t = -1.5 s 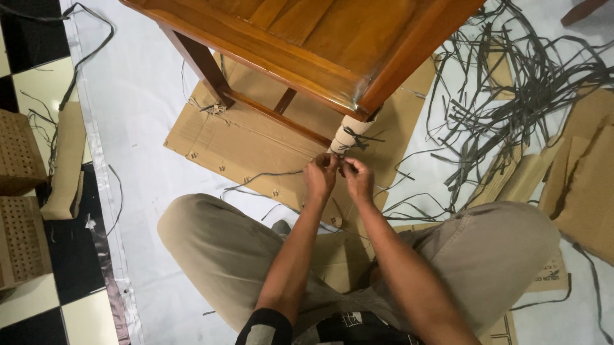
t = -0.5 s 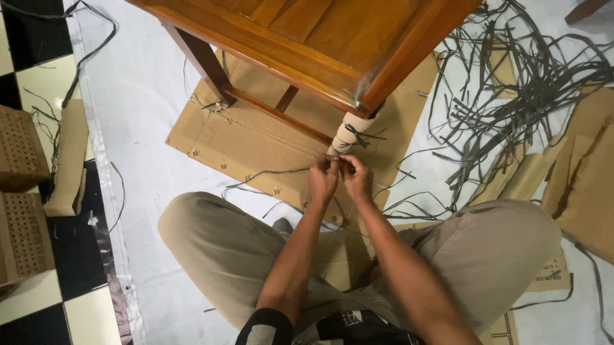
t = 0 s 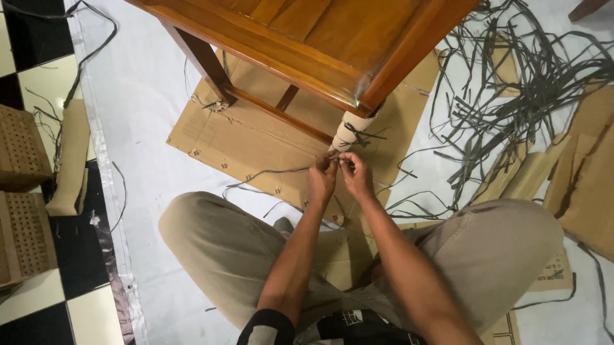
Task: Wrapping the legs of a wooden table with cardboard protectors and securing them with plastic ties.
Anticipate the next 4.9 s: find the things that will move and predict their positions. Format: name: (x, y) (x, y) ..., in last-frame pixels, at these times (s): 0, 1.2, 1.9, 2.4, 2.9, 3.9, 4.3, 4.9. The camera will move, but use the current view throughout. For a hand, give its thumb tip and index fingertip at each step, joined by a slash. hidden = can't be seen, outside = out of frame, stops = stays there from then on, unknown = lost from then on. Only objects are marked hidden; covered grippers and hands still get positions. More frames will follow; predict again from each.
left hand: (335, 161)/(334, 153) (333, 156)/(333, 153) (334, 174)/(333, 171) (348, 190)/(348, 185) (355, 191)/(354, 187) (309, 155)/(310, 155) (312, 153)/(312, 147) (317, 149)/(325, 144)
right hand: (342, 162)/(340, 157) (348, 157)/(351, 153) (364, 179)/(367, 176) (380, 195)/(380, 187) (387, 192)/(388, 183) (386, 172)/(385, 175) (357, 153)/(361, 153) (343, 137)/(348, 138)

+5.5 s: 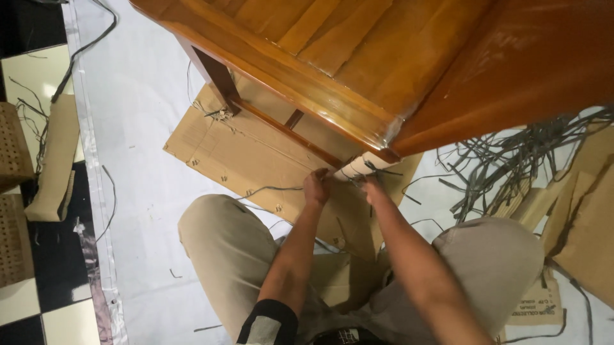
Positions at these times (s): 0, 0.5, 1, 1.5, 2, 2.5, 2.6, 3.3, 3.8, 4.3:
dark plastic tie: (345, 175) (343, 183) (343, 191) (345, 194) (347, 196) (345, 196) (346, 196) (345, 194) stops
left hand: (329, 177)/(329, 171) (335, 192)/(332, 193) (340, 195)/(335, 195) (343, 198)/(337, 198) (345, 203)/(340, 203) (346, 203)/(343, 204) (346, 204)/(342, 205) (341, 203)/(339, 203) (341, 206)/(341, 205) (337, 201)/(335, 201)
right hand: (363, 172)/(363, 174) (350, 189)/(352, 189) (346, 202)/(347, 201) (348, 209)/(348, 207) (349, 214)/(349, 212) (345, 218)/(346, 215) (346, 218)/(347, 215) (347, 203)/(346, 196) (343, 199)/(345, 196) (345, 198)/(340, 192)

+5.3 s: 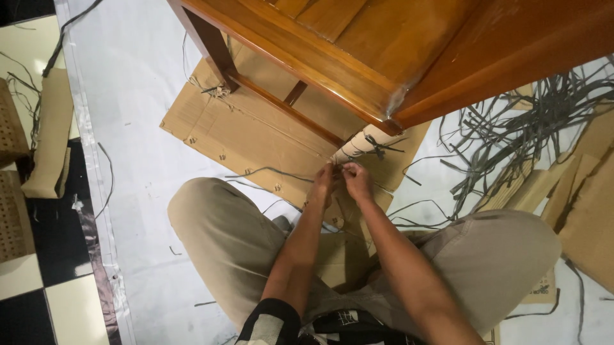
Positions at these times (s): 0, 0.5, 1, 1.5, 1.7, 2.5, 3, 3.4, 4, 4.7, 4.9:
left hand: (333, 161)/(335, 165) (339, 173)/(341, 168) (335, 172)/(333, 170) (330, 166)/(329, 168) (330, 167)/(328, 171) (348, 181)/(345, 180) (344, 185)/(345, 182) (343, 182)/(341, 181) (329, 160)/(329, 159) (341, 163)/(339, 168) (340, 162)/(340, 168)
right hand: (343, 172)/(344, 169) (346, 173)/(343, 168) (356, 173)/(357, 171) (364, 164)/(364, 161) (364, 164)/(364, 161) (346, 188)/(350, 180) (345, 175)/(349, 172) (351, 175)/(345, 169) (348, 172)/(344, 168) (349, 168)/(350, 166) (348, 167)/(350, 167)

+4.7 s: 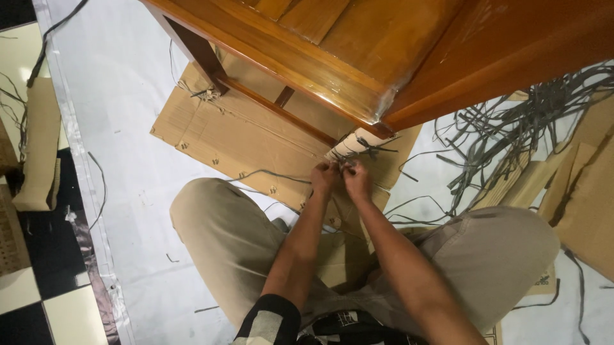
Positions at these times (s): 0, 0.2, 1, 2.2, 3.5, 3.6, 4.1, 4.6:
varnished wooden chair: (341, 51) (341, 51) (341, 51) (341, 51) (341, 51) (341, 51) (327, 34) (324, 21)
dark plastic tie: (341, 162) (340, 162) (338, 163) (344, 160) (344, 184) (344, 184) (344, 184) hidden
left hand: (336, 163)/(334, 168) (335, 163)/(335, 168) (333, 165)/(333, 166) (333, 162)/(333, 162) (259, 96)/(251, 87) (228, 70)/(213, 60) (210, 21)/(212, 19) (213, 7)/(228, 5)
right hand: (344, 168)/(345, 166) (343, 167)/(345, 167) (342, 170)/(338, 166) (356, 163)/(358, 157) (435, 126)/(438, 93) (411, 130)/(452, 81) (389, 103)/(428, 79) (397, 78)/(435, 51)

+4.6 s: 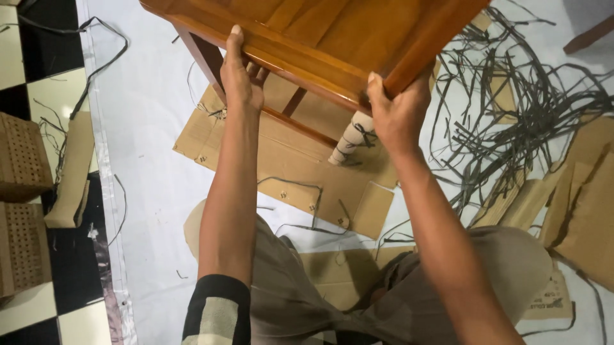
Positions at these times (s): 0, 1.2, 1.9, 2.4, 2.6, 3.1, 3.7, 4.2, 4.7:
varnished wooden chair: (321, 46) (322, 61) stops
folded cardboard strip: hidden (556, 221) (556, 221) (535, 221) (535, 219) (545, 216) (519, 218) (524, 219) (501, 210)
large flat cardboard sheet: (297, 153) (332, 171) (335, 166) stops
left hand: (235, 35)/(246, 36) (293, 115)/(283, 115) (416, 194)/(409, 199) (408, 239)/(406, 235) stops
right hand: (376, 79)/(402, 56) (439, 71)/(443, 71) (434, 184)/(433, 182) (463, 247)/(463, 245) (460, 248)/(459, 248) (491, 248)/(500, 251) (468, 253)/(471, 262) (475, 244)/(481, 249) (467, 246)/(472, 243)

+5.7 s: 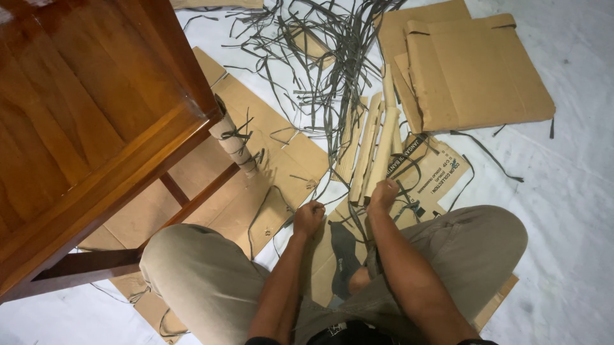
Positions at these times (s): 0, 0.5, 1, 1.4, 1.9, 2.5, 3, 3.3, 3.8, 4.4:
long dark plastic tie: (269, 192) (269, 192) (269, 192) (269, 192) (269, 192) (269, 192) (269, 192) (269, 192) (277, 182) (282, 179)
folded cardboard strip: (383, 150) (391, 141) (306, 157) (276, 177) (191, 215) (188, 210) (193, 209) (187, 206) stops
left hand: (322, 209)/(323, 208) (324, 208)/(325, 206) (314, 180)/(306, 172) (265, 202)/(261, 189) (181, 228)/(182, 221) (174, 225)/(168, 212) (195, 217)/(178, 207) (228, 211)/(219, 196) (268, 210)/(268, 205) (274, 193)/(273, 188)
right hand: (381, 177)/(387, 177) (384, 175)/(378, 178) (321, 196)/(317, 193) (288, 189)/(287, 186) (227, 196)/(211, 186) (222, 188)/(210, 184) (230, 191)/(211, 185) (260, 188)/(255, 185) (314, 185)/(307, 177) (279, 184)/(280, 180)

